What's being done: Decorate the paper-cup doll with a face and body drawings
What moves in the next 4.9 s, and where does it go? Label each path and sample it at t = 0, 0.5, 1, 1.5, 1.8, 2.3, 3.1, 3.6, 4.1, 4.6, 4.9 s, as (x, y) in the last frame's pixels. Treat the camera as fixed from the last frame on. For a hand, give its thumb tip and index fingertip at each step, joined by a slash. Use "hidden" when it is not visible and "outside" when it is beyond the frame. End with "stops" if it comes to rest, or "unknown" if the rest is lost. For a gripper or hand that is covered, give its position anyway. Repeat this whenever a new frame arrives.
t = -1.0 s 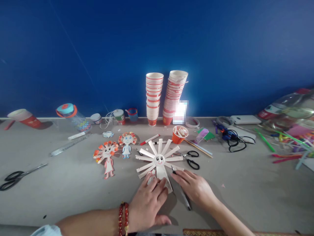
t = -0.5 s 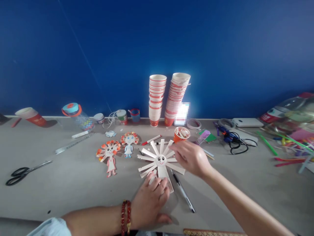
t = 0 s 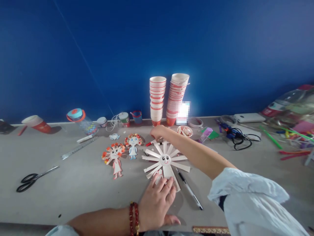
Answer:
white marker with red end: (159, 138) (163, 136) (201, 186) (190, 193) (198, 199) (261, 196) (188, 190) (190, 172) (187, 169) (185, 169) (184, 169)
red marker cap: (148, 140) (147, 134) (181, 183) (171, 195) (176, 205) (170, 233) (170, 203) (174, 205) (174, 208) stops
left hand: (182, 227)/(176, 187) (182, 227)/(176, 187) (181, 220)/(176, 189) (174, 198)/(169, 194) (181, 213)/(173, 207) (167, 224)/outside (173, 207)/(168, 194) (176, 209)/(170, 194) (177, 211)/(170, 195) stops

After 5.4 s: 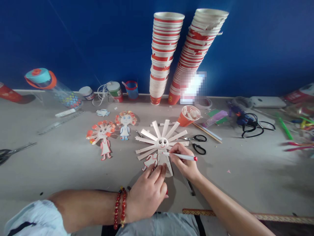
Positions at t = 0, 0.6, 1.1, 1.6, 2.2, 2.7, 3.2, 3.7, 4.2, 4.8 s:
right hand: (171, 154)/(172, 156) (173, 155)/(174, 157) (172, 154)/(173, 157) (172, 154)/(173, 156) (171, 154)/(171, 157) (171, 154)/(172, 157) (171, 155)/(172, 158) (172, 156)/(174, 159) (174, 155)/(176, 158) (176, 153)/(178, 158)

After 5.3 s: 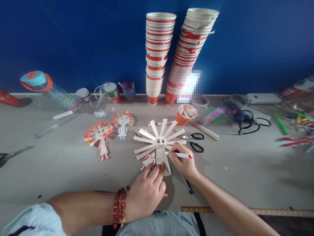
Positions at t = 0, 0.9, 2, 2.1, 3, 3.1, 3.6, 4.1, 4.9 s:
black and white pen: (187, 182) (187, 182) (187, 182) (187, 182) (187, 182) (187, 182) (184, 172) (193, 166) (199, 173)
white marker with red end: (180, 155) (179, 156) (179, 156) (179, 155) (183, 155) (183, 155) (189, 170) (201, 177) (180, 175)
left hand: (168, 195)/(161, 180) (168, 195)/(161, 181) (168, 195)/(161, 181) (168, 195)/(161, 181) (169, 196)/(161, 183) (169, 196)/(161, 183) (170, 197)/(163, 183) (169, 200)/(163, 187) (156, 177)/(157, 179)
right hand: (172, 152)/(175, 156) (171, 155)/(173, 158) (171, 154)/(173, 158) (172, 154)/(173, 158) (174, 152)/(173, 152) (174, 152)/(172, 151) (180, 167)/(172, 162) (197, 176)/(186, 162) (175, 171)/(167, 164)

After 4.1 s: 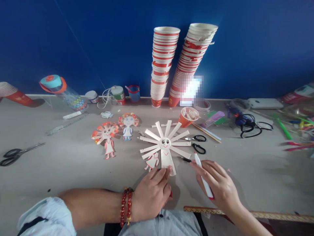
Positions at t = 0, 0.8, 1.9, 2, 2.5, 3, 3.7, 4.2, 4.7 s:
black and white pen: (195, 165) (201, 172) stops
white marker with red end: (203, 176) (183, 173) (183, 158) (185, 158) (182, 154) (183, 157) (178, 156) stops
left hand: (172, 198)/(166, 186) (160, 174)/(161, 176) (162, 179)/(168, 170) stops
right hand: (199, 175)/(188, 162) (178, 170)/(170, 162) (174, 155)/(171, 154) (174, 154)/(173, 156) (171, 153)/(171, 154) (173, 153)/(172, 153) (169, 154)/(169, 156) stops

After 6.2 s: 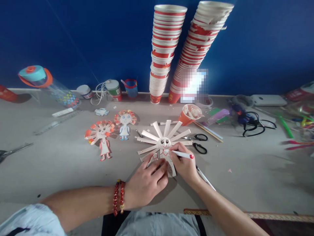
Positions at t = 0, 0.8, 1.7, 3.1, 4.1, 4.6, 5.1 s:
white marker with red end: (182, 154) (185, 153) (185, 154) (187, 155) stops
right hand: (172, 151)/(172, 154) (176, 151)/(176, 154) (176, 152)/(176, 155) (179, 154)/(180, 158) (179, 155)/(181, 160) (179, 156)/(181, 161) (179, 157)/(182, 162)

